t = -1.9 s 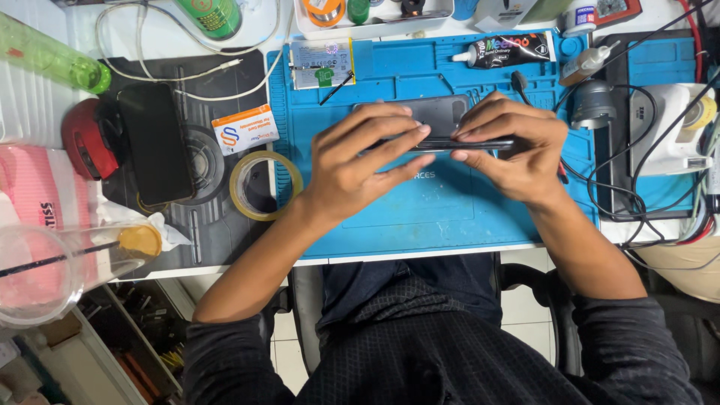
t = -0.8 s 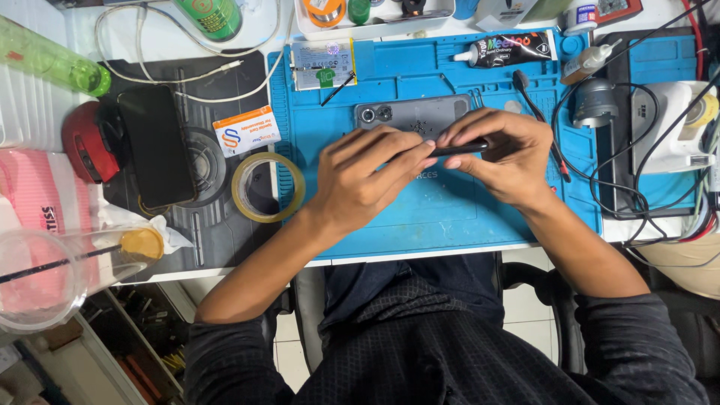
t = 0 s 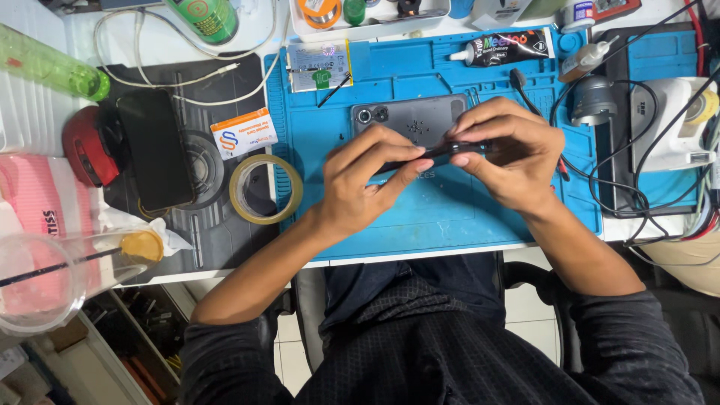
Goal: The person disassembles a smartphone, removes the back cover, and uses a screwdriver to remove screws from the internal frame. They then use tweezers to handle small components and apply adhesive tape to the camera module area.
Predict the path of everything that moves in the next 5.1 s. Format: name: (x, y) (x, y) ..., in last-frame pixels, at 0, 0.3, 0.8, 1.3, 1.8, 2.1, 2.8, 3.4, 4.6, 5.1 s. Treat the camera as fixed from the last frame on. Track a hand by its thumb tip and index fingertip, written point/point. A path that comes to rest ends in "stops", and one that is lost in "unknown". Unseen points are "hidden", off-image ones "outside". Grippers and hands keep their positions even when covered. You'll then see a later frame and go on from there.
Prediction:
smartphone with exposed battery: (433, 155) (449, 176) (451, 174) (442, 171) (436, 168) (437, 177) (427, 176) (426, 157) (432, 149) (433, 158)
left hand: (430, 165)/(418, 154) (440, 186)/(430, 160) (435, 182)/(429, 162) (430, 176)/(419, 162) (431, 180)/(419, 165) (438, 186)/(428, 168) (437, 185)/(429, 166) (426, 175)/(417, 139) (416, 156)/(404, 143) (426, 168)/(421, 154)
right hand: (450, 158)/(461, 136) (448, 183)/(459, 162) (451, 181)/(464, 164) (446, 181)/(457, 160) (448, 180)/(457, 157) (451, 183)/(461, 164) (445, 185)/(455, 163) (438, 173)/(446, 156) (442, 163)/(462, 140) (442, 170)/(456, 150)

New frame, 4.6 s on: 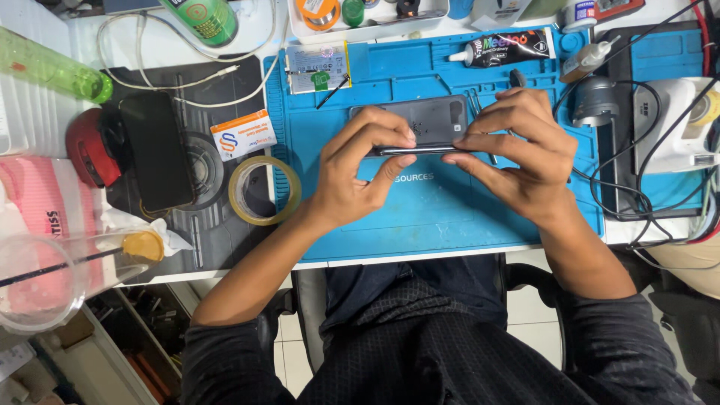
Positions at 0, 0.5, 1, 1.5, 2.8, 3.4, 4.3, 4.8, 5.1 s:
smartphone with exposed battery: (433, 150) (434, 159) (441, 153) (450, 147) (449, 164) (457, 184) (461, 170) (452, 156) (446, 169)
left hand: (417, 157)/(405, 144) (428, 168)/(422, 155) (424, 165)/(416, 143) (423, 163)/(416, 149) (441, 173)/(443, 159) (453, 194)/(450, 172) (433, 178)/(426, 160) (428, 164)/(422, 145) (400, 131)/(402, 123)
right hand: (443, 163)/(463, 141) (444, 170)/(457, 151) (450, 166)/(463, 146) (461, 159)/(477, 132) (458, 177)/(475, 159) (474, 190)/(480, 171) (464, 192)/(478, 150) (471, 166)/(483, 143) (487, 198)/(477, 90)

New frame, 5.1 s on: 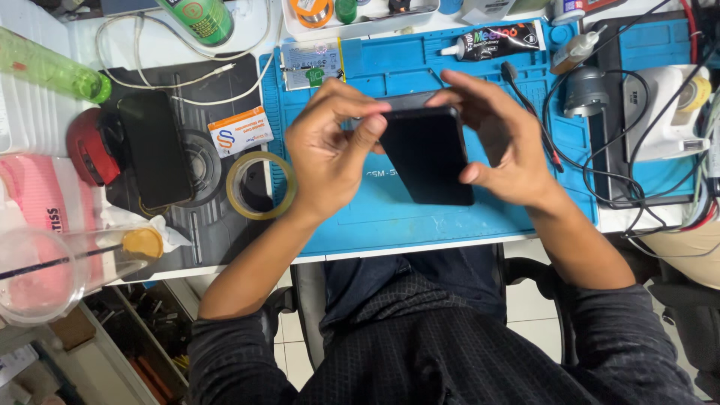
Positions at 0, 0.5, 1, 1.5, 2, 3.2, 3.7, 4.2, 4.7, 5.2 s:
smartphone with exposed battery: (428, 154) (441, 174) (420, 197) (415, 200) (416, 202) (468, 220) (459, 216) (467, 210) (453, 202) (430, 201)
left hand: (383, 118)/(384, 111) (384, 150)/(389, 124) (379, 228)/(375, 149) (374, 226)/(372, 159) (382, 230)/(385, 167) (435, 224)/(440, 205) (435, 236)/(434, 205) (419, 212)/(425, 191) (404, 192)/(406, 148) (388, 227)/(393, 168)
right hand: (467, 181)/(456, 79) (472, 199)/(471, 95) (438, 219)/(447, 136) (431, 227)/(435, 145) (459, 223)/(458, 145) (481, 207)/(496, 192) (501, 201)/(510, 198) (514, 187)/(515, 175) (487, 165)/(482, 159) (453, 177)/(452, 168)

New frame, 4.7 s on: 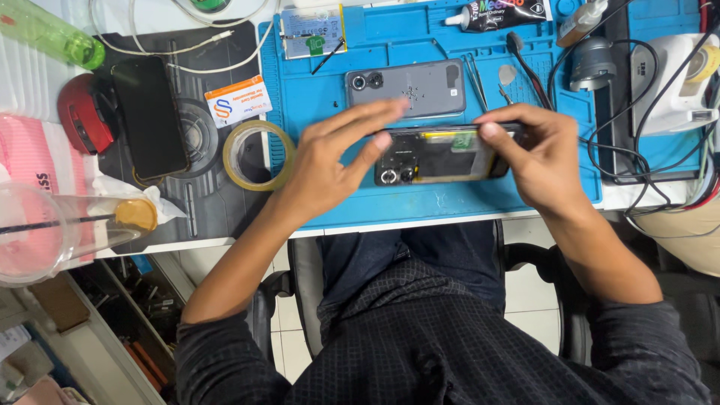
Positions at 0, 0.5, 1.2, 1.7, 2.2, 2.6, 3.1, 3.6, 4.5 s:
smartphone with exposed battery: (447, 154) (426, 165) (411, 174) stops
silver screwdriver with red cap: (509, 100) (509, 100) (509, 100) (494, 170) (474, 206) (499, 201) (409, 103) (325, 108) (332, 118)
left hand: (398, 152)/(401, 106) (384, 199)/(389, 138) (500, 233)/(498, 194) (465, 259)/(463, 238) (588, 295)/(601, 284) (406, 179)/(404, 172) (393, 212)/(386, 141) (396, 208)/(386, 143) (394, 206)/(388, 144)
right hand: (484, 131)/(480, 126) (450, 147)/(450, 139) (508, 131)/(514, 119) (545, 125)/(549, 118) (531, 120)/(534, 117) (517, 125)/(522, 105) (455, 98)/(467, 82) (461, 97)/(459, 98) (453, 113)/(449, 110)

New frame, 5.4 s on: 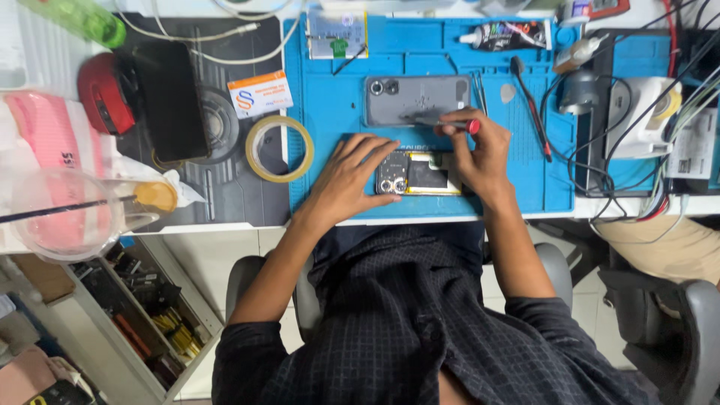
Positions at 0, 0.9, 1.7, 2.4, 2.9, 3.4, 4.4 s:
silver screwdriver with red cap: (448, 124) (491, 116) (513, 131) (456, 125) (427, 133) (419, 129) (409, 131)
left hand: (396, 202)/(395, 141) (436, 142)/(443, 106) (443, 134)/(446, 122) (418, 155)/(411, 132) (394, 201)/(389, 133) (396, 200)/(394, 136) (395, 200)/(394, 142)
right hand: (447, 118)/(443, 114) (506, 118)/(501, 110) (519, 129)/(519, 124) (446, 128)/(515, 83) (414, 134)/(435, 90) (412, 136)/(423, 93) (405, 139)/(406, 119)

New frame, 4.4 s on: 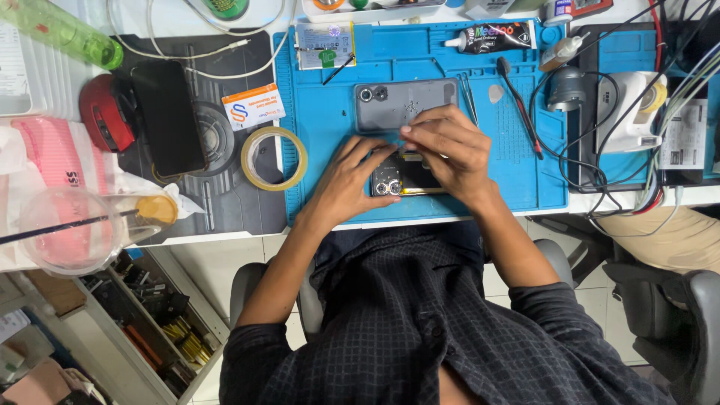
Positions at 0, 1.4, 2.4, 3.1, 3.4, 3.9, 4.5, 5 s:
right hand: (402, 144)/(402, 125) (394, 146)/(397, 127) (398, 154)/(396, 134) (416, 161)/(386, 127) (410, 151)/(393, 122) (407, 153)/(394, 124) stops

